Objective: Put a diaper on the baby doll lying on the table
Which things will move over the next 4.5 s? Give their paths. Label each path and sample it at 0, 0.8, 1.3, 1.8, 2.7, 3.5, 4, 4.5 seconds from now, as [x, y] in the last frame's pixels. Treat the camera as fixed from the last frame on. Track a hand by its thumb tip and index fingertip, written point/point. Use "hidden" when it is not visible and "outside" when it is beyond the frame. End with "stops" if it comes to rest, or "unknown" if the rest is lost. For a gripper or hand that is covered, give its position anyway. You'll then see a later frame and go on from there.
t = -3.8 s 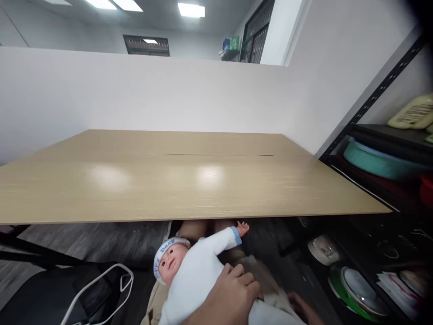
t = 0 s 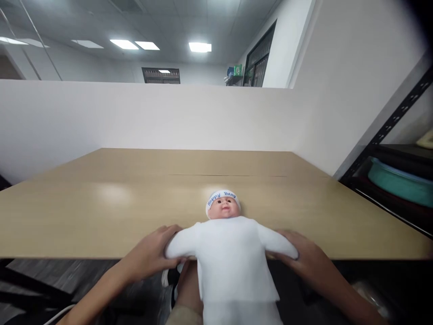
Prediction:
baby doll in white outfit: [235, 275] [219, 189] [216, 169] stops
left hand: [184, 258]/[185, 235] [191, 186]/[189, 180] [190, 169]/[186, 164] [181, 164]/[180, 167] [180, 167]/[180, 171] [182, 167]/[181, 167] [237, 304]/[232, 289] outside/[251, 324]
right hand: [272, 248]/[268, 237] [240, 184]/[242, 182] [239, 171]/[241, 167] [247, 170]/[248, 170] [250, 169]/[248, 170] [254, 170]/[253, 170] unknown

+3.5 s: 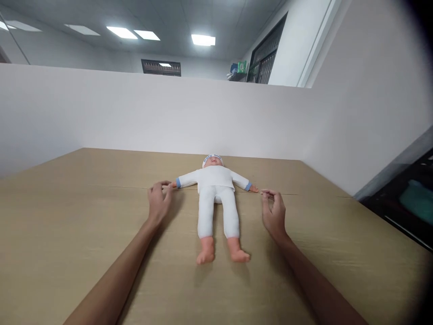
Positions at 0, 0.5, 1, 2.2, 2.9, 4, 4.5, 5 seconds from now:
white disposable diaper: hidden outside outside outside outside [229, 318] hidden hidden
left hand: [173, 185]/[172, 183] outside outside outside [190, 258]/[210, 237] [237, 221]/[246, 211] [229, 183]/[232, 170] [227, 185]/[229, 173]

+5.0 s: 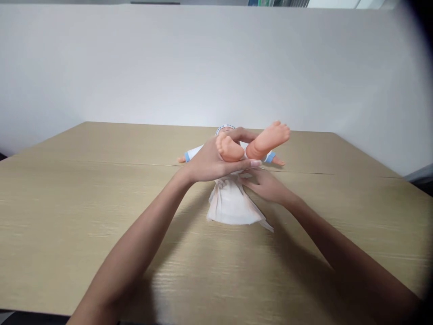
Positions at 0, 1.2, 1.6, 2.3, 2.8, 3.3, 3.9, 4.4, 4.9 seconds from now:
baby doll in white outfit: [233, 150] [230, 158] [231, 159] [230, 169] stops
white disposable diaper: hidden [233, 202] [233, 202] [233, 177] [228, 174] [231, 193] [234, 197] [231, 201] [229, 202]
left hand: [262, 166]/[262, 148] [198, 214]/[223, 210] [223, 226]/[223, 202] [223, 160]/[222, 160] [220, 155]/[219, 158] [213, 168]/[209, 171] [241, 173]/[238, 169] [254, 188]/[247, 172] [249, 190]/[247, 172]

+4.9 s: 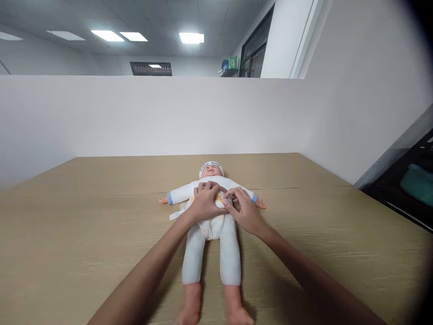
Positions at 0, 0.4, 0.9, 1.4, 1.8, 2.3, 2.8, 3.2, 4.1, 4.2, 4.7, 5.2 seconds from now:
left hand: [229, 209]/[226, 193] [192, 200]/[192, 193] [180, 208]/[176, 216] [200, 193]/[197, 206] [200, 204]/[195, 203] [207, 250]/[206, 253] [211, 234]/[201, 237] [208, 236]/[203, 237] [207, 232]/[195, 223] [208, 233]/[202, 227] [202, 224]/[205, 224] [194, 218]/[191, 218]
right hand: [225, 201]/[225, 199] [228, 212]/[220, 198] [196, 204]/[204, 202] [194, 207]/[204, 205] [204, 197]/[210, 199] [218, 259]/[217, 252] [220, 237]/[225, 244] [221, 241]/[223, 242] [223, 230]/[229, 227] [223, 231]/[225, 232] [224, 228]/[225, 229] [233, 219]/[231, 207]

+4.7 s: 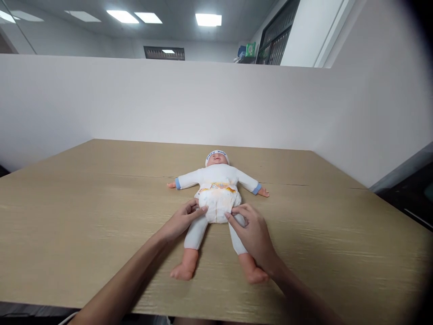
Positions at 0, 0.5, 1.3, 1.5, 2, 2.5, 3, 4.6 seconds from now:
baby doll in white outfit: [217, 180] [217, 180] [217, 180] [217, 180] [217, 180] [217, 180] [218, 180] outside
left hand: [208, 206]/[210, 207] [200, 200]/[197, 201] [235, 199]/[232, 184] [233, 198]/[228, 186] [234, 200]/[232, 183] [216, 181]/[216, 168] [199, 184]/[191, 182] unknown
right hand: [229, 213]/[229, 214] [238, 205]/[237, 194] [237, 183]/[242, 191] [225, 182]/[231, 189] [233, 207]/[227, 188] [243, 197]/[240, 178] [242, 192]/[244, 186] outside

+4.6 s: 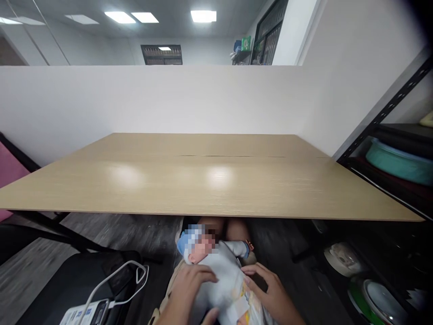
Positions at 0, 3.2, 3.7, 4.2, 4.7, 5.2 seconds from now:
baby doll in white outfit: [223, 289] hidden [216, 294] [220, 301] [242, 241] [227, 218]
white disposable diaper: [245, 309] [243, 232] [243, 232] [243, 232] hidden hidden
right hand: [246, 277]/[241, 274] [265, 237]/[265, 232] [221, 255]/[217, 247] [243, 261]/[228, 239] [259, 210]/[253, 201] [257, 205]/[253, 197]

